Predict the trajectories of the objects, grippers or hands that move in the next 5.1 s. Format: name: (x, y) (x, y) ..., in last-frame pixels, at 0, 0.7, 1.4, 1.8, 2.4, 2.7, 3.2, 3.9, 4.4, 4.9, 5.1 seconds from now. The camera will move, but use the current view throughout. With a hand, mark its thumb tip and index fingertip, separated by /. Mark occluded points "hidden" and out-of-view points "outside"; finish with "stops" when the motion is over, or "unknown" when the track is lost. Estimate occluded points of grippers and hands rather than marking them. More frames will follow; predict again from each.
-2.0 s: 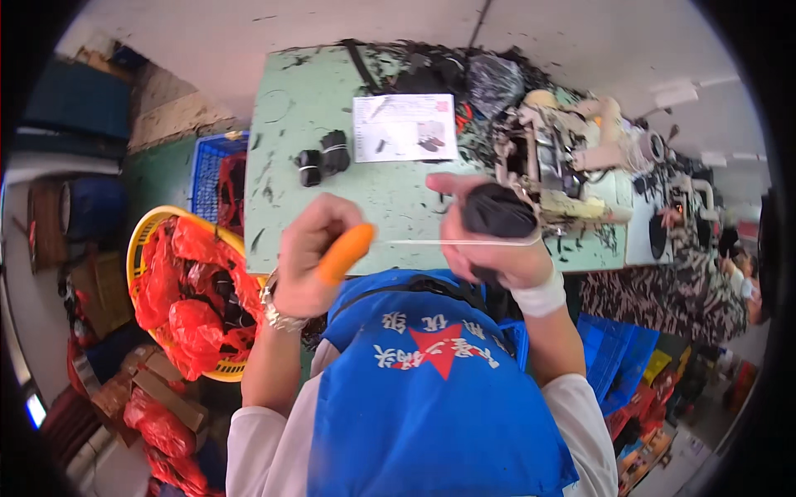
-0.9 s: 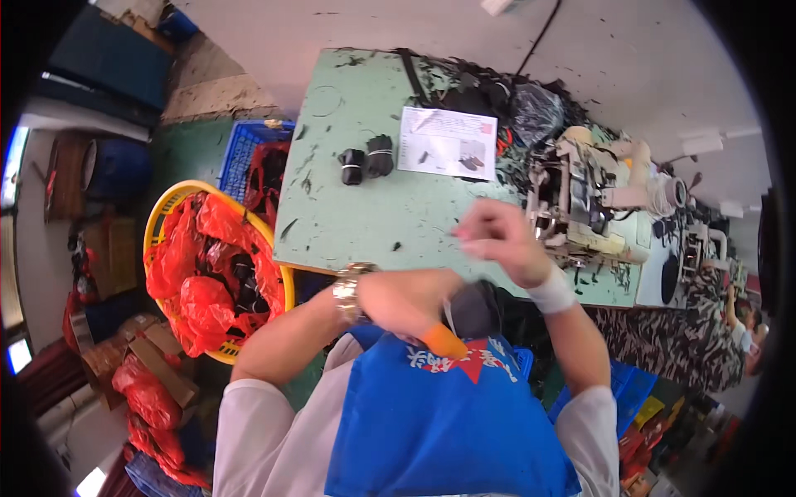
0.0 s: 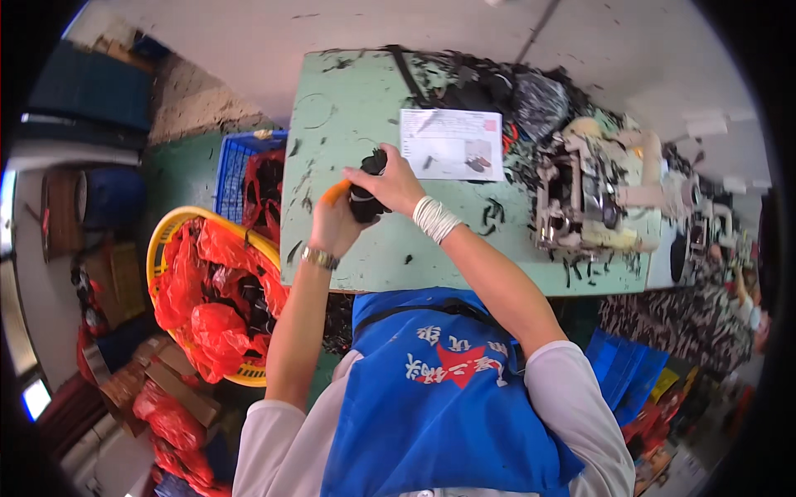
small banded black fabric bundle: (364, 203) (540, 389) hidden hidden hidden hidden hidden hidden hidden hidden hidden
small banded black fabric bundle: (374, 165) (546, 395) hidden hidden hidden hidden hidden hidden hidden hidden hidden
left hand: (342, 183)/(368, 176) (512, 318)/(516, 302) (454, 331)/(433, 311) (351, 314)/(344, 310) (255, 162)/(256, 169) (281, 186)/(276, 193) (289, 170)/(275, 167) (275, 196)/(263, 202) (268, 182)/(251, 182) (287, 193)/(268, 181) (292, 197)/(281, 187)
right hand: (348, 177)/(385, 149) (541, 384)/(536, 381) (513, 339)/(508, 338) (467, 293)/(467, 281) (310, 124)/(305, 113) (327, 115)/(321, 110) (301, 114)/(324, 108) (297, 116)/(323, 110) (301, 112)/(325, 111) (298, 116)/(325, 112) (296, 117)/(321, 114)

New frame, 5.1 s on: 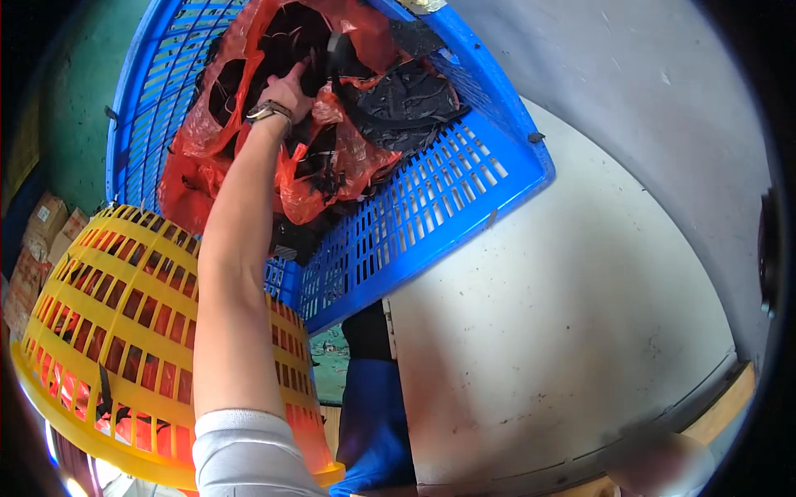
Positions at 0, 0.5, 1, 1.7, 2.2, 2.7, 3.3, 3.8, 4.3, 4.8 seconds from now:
banded bundle of black pieces: hidden hidden hidden (341, 316) outside (524, 467) outside (485, 488) (521, 485) (521, 485)
banded bundle of black pieces: hidden hidden hidden (322, 109) (556, 482) (564, 482) stops
stack of black fabric pieces: hidden hidden hidden (398, 228) (561, 458) (538, 448) (538, 456) (538, 456) (534, 447) outside
left hand: (314, 99)/(301, 60) (334, 87)/(324, 56) (356, 80)/(348, 67) (312, 181)/(361, 133) (525, 473)/(573, 477) (505, 450)/(539, 454) outside/(503, 487) (476, 472)/(475, 464) (520, 440)/(543, 439) outside/(498, 494)
right hand: outside/(622, 464) outside/(626, 458) (602, 493)/(628, 454) (616, 440)/(632, 435) (560, 466)/(573, 441) (538, 445)/(548, 440) (426, 426)/(423, 425) (376, 425)/(372, 425) (470, 445)/(466, 443) (485, 483)/(486, 477)

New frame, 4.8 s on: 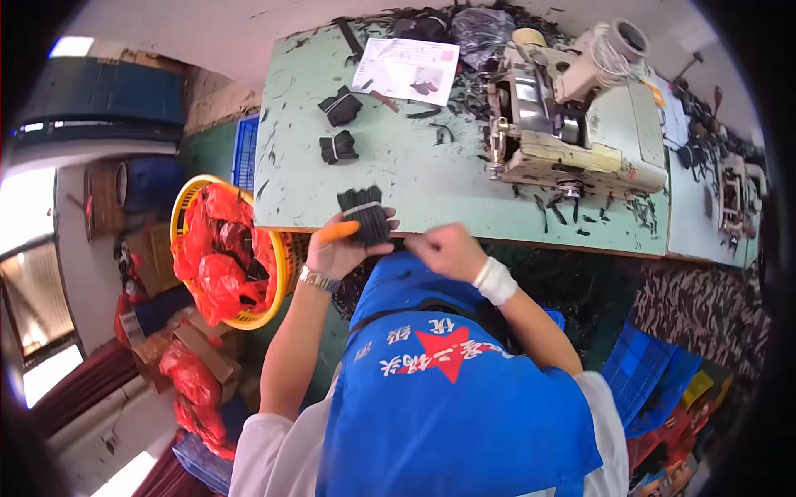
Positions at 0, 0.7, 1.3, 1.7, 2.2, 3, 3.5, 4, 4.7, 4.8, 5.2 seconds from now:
stack of black fabric pieces: (366, 215) (390, 186) (394, 226) (376, 150) (384, 162) (386, 167) (376, 166) (398, 180) (382, 185) (380, 180) (369, 159)
left hand: (351, 216)/(381, 203) (403, 219)/(404, 196) (384, 249)/(401, 224) (380, 147)/(403, 136) (393, 158)/(413, 146) (394, 163)/(414, 157) (394, 163)/(409, 156) (399, 190)/(434, 187) (401, 199)/(420, 189) (397, 188)/(413, 179) (375, 140)/(409, 144)
right hand: (418, 243)/(422, 239) (389, 203)/(388, 198) (427, 169)/(406, 127) (404, 183)/(418, 136) (420, 180)/(429, 167) (414, 184)/(426, 186) (454, 178)/(451, 176) (439, 194)/(412, 156) (419, 211)/(409, 174) (419, 207)/(414, 176) (398, 178)/(394, 146)

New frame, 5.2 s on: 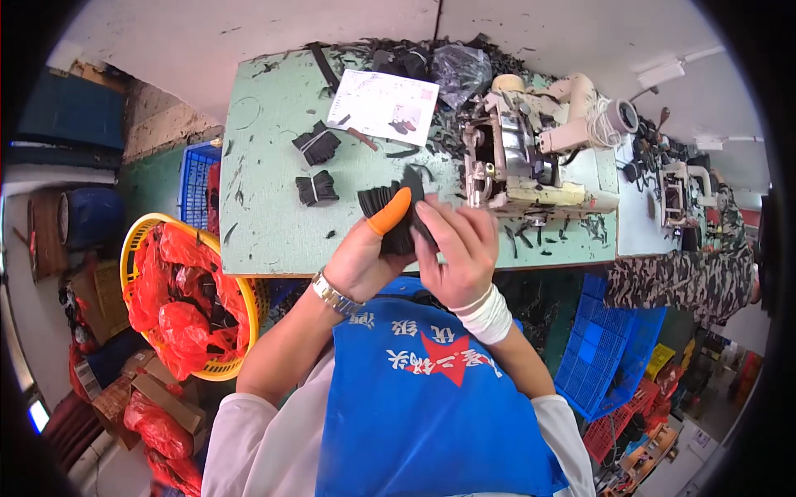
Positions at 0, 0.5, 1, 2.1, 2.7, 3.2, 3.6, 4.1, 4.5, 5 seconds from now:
stack of black fabric pieces: (396, 216) (427, 233) (399, 300) (399, 235) (402, 246) (410, 298) (409, 314) (406, 319) (401, 311) (393, 241)
left hand: (396, 193)/(425, 197) (386, 217)/(420, 216) (402, 294)/(418, 262) (394, 209)/(407, 185) (410, 228)/(426, 209) (429, 321)/(435, 244) (423, 337)/(433, 265) (418, 340)/(429, 273) (415, 319)/(420, 277) (379, 212)/(379, 218)
right hand: (420, 233)/(425, 205) (420, 268)/(425, 207) (426, 307)/(429, 248) (424, 250)/(434, 234) (443, 247)/(451, 215) (444, 315)/(426, 280) (435, 338)/(418, 306) (420, 344)/(410, 312) (416, 338)/(409, 303) (410, 248)/(420, 228)

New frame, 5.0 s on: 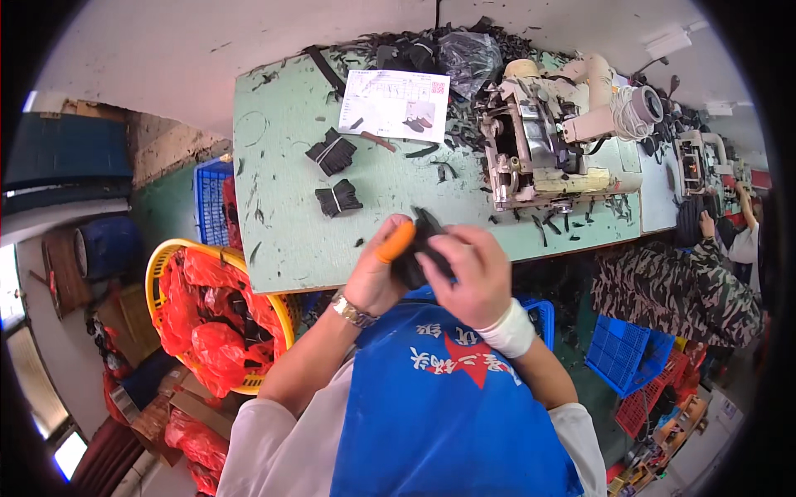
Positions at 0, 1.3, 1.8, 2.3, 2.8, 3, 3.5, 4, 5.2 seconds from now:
stack of black fabric pieces: (420, 251) (466, 280) (537, 241) (535, 215) (528, 197) (551, 197) (545, 192) (521, 200) hidden
left hand: (402, 222)/(403, 227) (477, 296)/(486, 262) (543, 229)/(542, 220) (542, 193)/(540, 202) (537, 167)/(531, 179) (562, 172)/(548, 171) (554, 167)/(541, 172) (534, 179)/(526, 180) (556, 189)/(542, 180)
right hand: (438, 256)/(447, 238) (439, 299)/(433, 266) (552, 230)/(538, 200) (561, 176)/(565, 162) (578, 149)/(578, 132) (568, 174)/(566, 163) (568, 178)/(566, 169) (578, 178)/(574, 165) (581, 182)/(576, 169)

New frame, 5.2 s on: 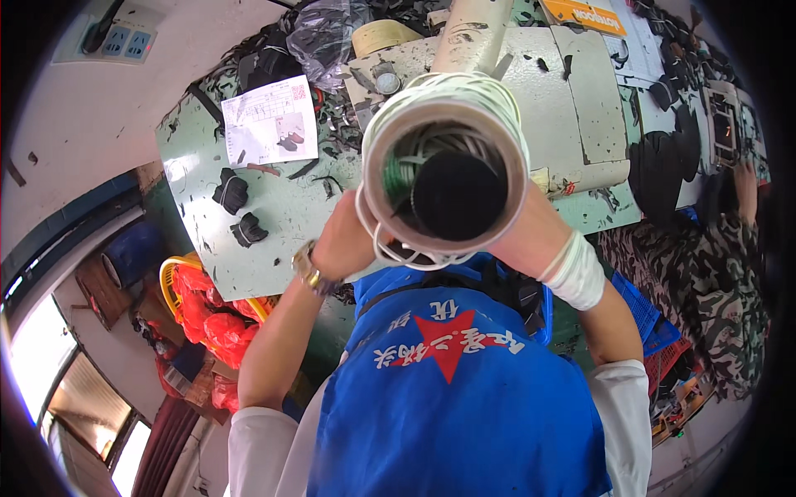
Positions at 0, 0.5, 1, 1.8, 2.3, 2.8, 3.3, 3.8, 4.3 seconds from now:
stack of black fabric pieces: hidden (437, 296) (389, 241) (419, 217) (403, 247) (433, 221) (401, 238) (448, 300) (408, 232)
left hand: (425, 227)/(416, 205) (433, 292)/(438, 283) (401, 202)/(413, 209) (415, 190)/(410, 194) (408, 207)/(407, 195) (429, 195)/(418, 195) (405, 213)/(398, 206) (428, 299)/(443, 282) (406, 201)/(413, 210)
right hand: (483, 203)/(470, 186) (503, 216)/(501, 203) (484, 202)/(483, 185) (480, 211)/(471, 171) (478, 202)/(461, 178) (498, 206)/(479, 171) (489, 199)/(476, 172) (534, 232)/(491, 207) (499, 222)/(488, 181)

